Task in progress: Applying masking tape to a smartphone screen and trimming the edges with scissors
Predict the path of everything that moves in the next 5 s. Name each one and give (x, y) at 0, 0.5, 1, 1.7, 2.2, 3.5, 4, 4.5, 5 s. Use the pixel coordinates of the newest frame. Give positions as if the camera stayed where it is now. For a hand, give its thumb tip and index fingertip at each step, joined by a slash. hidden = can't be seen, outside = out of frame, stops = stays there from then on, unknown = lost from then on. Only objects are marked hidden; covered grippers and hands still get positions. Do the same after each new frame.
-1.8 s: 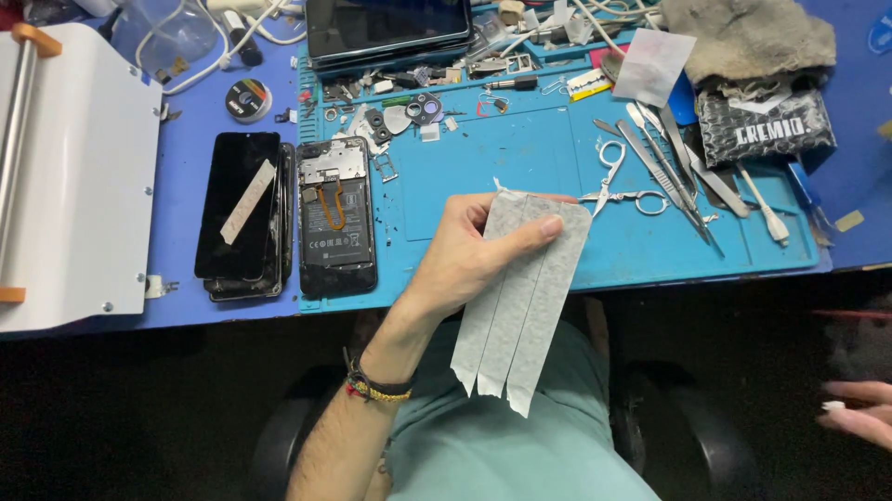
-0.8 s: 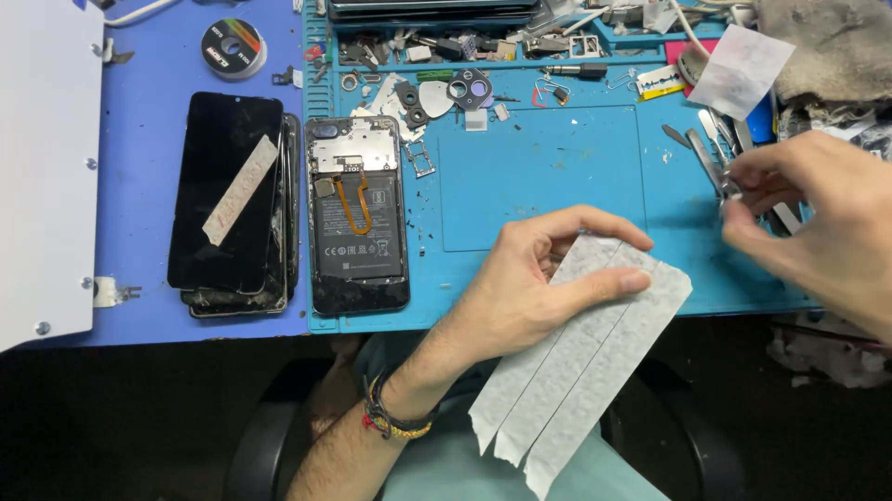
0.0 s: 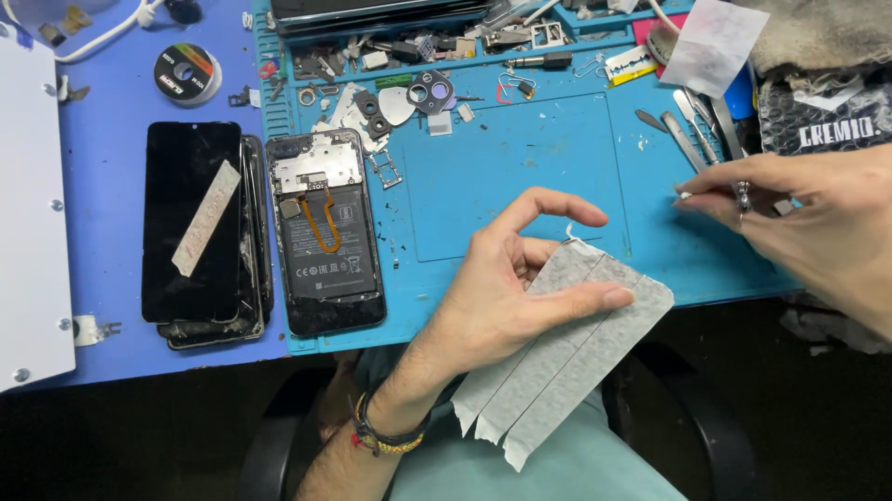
phone screen covered in masking tape: (563, 345) (562, 347) (560, 334) (581, 352) (588, 352) (586, 343) stops
small silver scissors: (743, 199) (778, 188) (714, 265) (748, 292) (686, 290) (759, 211) (679, 281) stops
left hand: (624, 297)/(602, 229) (624, 298)/(605, 236) (622, 289)/(580, 195) (610, 284)/(626, 248) (619, 303)/(642, 270) (615, 287)/(631, 248) (620, 294)/(634, 256) stops
right hand: (680, 201)/(691, 186) (715, 179)/(709, 152) (646, 297)/(633, 255) (707, 376)/(695, 280) (660, 388)/(751, 275) (686, 285)/(672, 238) (639, 361)/(718, 277) (638, 362)/(716, 277) (641, 360)/(696, 276)

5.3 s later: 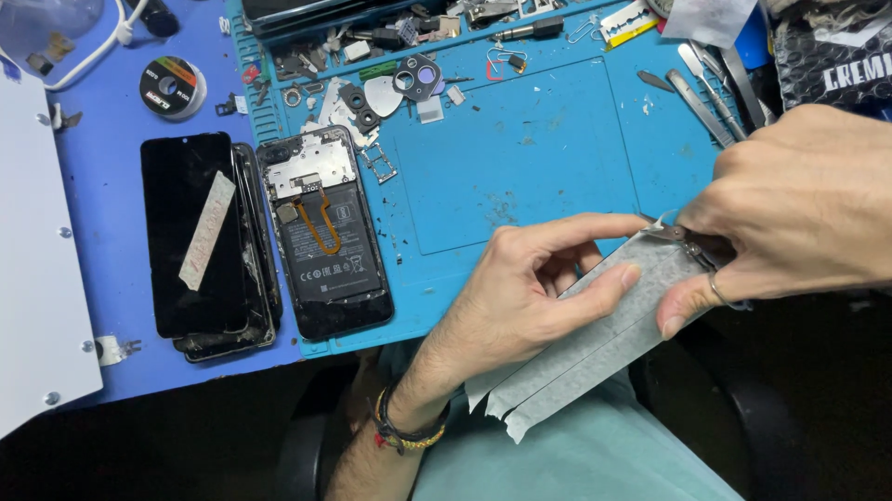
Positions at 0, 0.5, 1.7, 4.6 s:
phone screen covered in masking tape: (595, 330) (599, 335) (604, 354) (588, 279)
small silver scissors: (693, 246) (716, 245) (750, 148) hidden
left hand: (630, 277)/(648, 231) (636, 283)/(656, 242) (638, 292)/(658, 258) (539, 178)/(534, 149)
right hand: (665, 331)/(752, 245) (687, 335)/(790, 253) (667, 191)/(675, 189) (871, 354)/(842, 340)

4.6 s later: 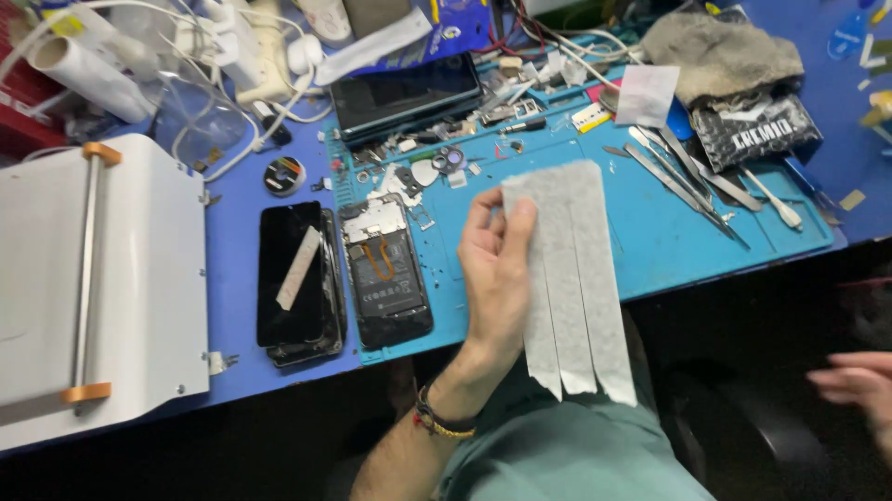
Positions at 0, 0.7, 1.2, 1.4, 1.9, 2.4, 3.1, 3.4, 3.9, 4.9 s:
phone screen covered in masking tape: (569, 276) (579, 205) (570, 282) (551, 286) (533, 283) (545, 275) (550, 273) (548, 288) stops
small silver scissors: hidden (765, 173) (641, 177) (655, 152) (630, 170) (615, 178) (594, 190) (653, 218) (634, 245) (627, 243)
left hand: (525, 207)/(523, 193) (514, 244)/(446, 222) (593, 257)/(612, 227) (566, 245)/(581, 215) (536, 231)/(549, 190) (553, 238)/(558, 265) (553, 235)/(575, 240) (559, 242)/(578, 227) (561, 245)/(586, 225) (567, 258)/(568, 261)
right hand: (858, 365)/(834, 357) (677, 178)/(692, 144) (566, 220)/(538, 146) (601, 215)/(632, 122) (602, 233)/(650, 131) (616, 193)/(586, 141) (589, 217)/(602, 176) (649, 256)/(653, 232) (616, 288)/(660, 260) (612, 300)/(658, 248)

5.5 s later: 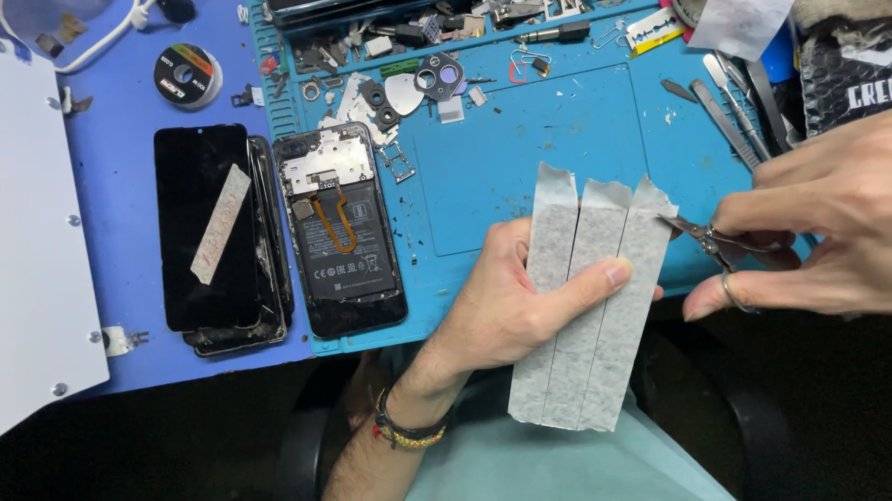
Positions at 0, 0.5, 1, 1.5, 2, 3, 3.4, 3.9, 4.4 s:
small silver scissors: (707, 239) (721, 246) (732, 250) (699, 242) (706, 240) (713, 249) (715, 249) (735, 250) (710, 248)
left hand: (628, 272)/(640, 268) (627, 279)/(621, 281) (630, 266)/(657, 238) (629, 272)/(620, 278) (627, 277)/(621, 283) (632, 287)/(619, 294) (634, 290)/(628, 286) (636, 289)/(644, 284) (634, 289)/(626, 290)
right hand: (686, 317)/(721, 255) (703, 332)/(776, 254) (713, 338)/(732, 244) (672, 322)/(703, 238) (682, 328)/(763, 248) (700, 343)/(755, 249) (707, 337)/(749, 256) (741, 351)/(737, 247) (704, 336)/(731, 249)

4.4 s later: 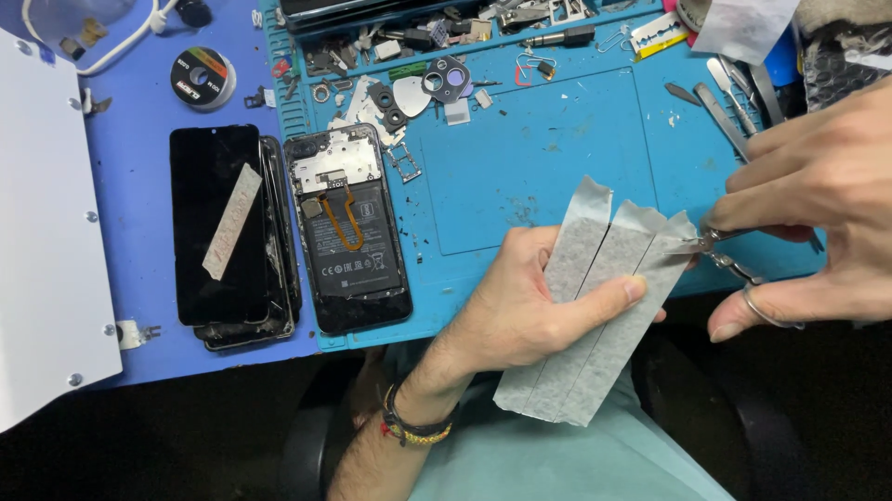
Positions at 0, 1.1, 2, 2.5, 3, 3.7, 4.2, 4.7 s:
small silver scissors: (712, 248) (703, 245) (701, 230) (728, 244) (685, 241) (681, 241) (692, 240) (695, 240)
left hand: (635, 285)/(628, 287) (639, 283)/(622, 289) (637, 282)/(636, 279) (640, 286)/(661, 249) (640, 286)/(637, 283) (642, 290)/(641, 281) (642, 290)/(643, 281) (641, 293)/(640, 290)
right hand: (706, 335)/(734, 249) (701, 327)/(699, 228) (710, 294)/(697, 222) (733, 341)/(720, 244) (679, 327)/(701, 239) (673, 320)/(698, 241) (695, 327)/(718, 241) (698, 326)/(742, 251)

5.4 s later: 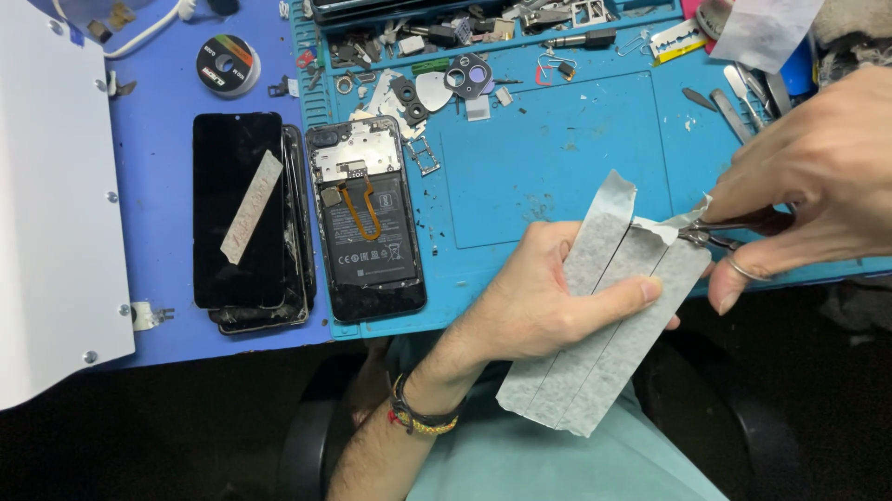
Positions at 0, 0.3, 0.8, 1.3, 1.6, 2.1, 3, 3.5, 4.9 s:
phone screen covered in masking tape: (604, 319) (605, 321) (602, 321) (600, 321) (600, 321) (600, 322) (592, 336) (591, 355) (602, 361)
small silver scissors: (704, 234) (696, 243) (696, 239) (680, 237) (671, 235) (668, 233) (679, 241) (698, 248) (698, 197)
left hand: (659, 289)/(664, 279) (658, 290)/(647, 285) (660, 293)/(658, 281) (656, 291)/(639, 285) (657, 293)/(634, 291) (654, 294)/(634, 295) (659, 303)/(663, 294) (670, 340)/(660, 326) (674, 361)/(634, 342)
right hand: (711, 307)/(721, 252) (686, 320)/(704, 256) (691, 315)/(714, 248) (676, 313)/(762, 236) (677, 316)/(730, 237) (668, 312)/(688, 247) (677, 320)/(697, 255) (705, 332)/(739, 243) (675, 252)/(627, 221)

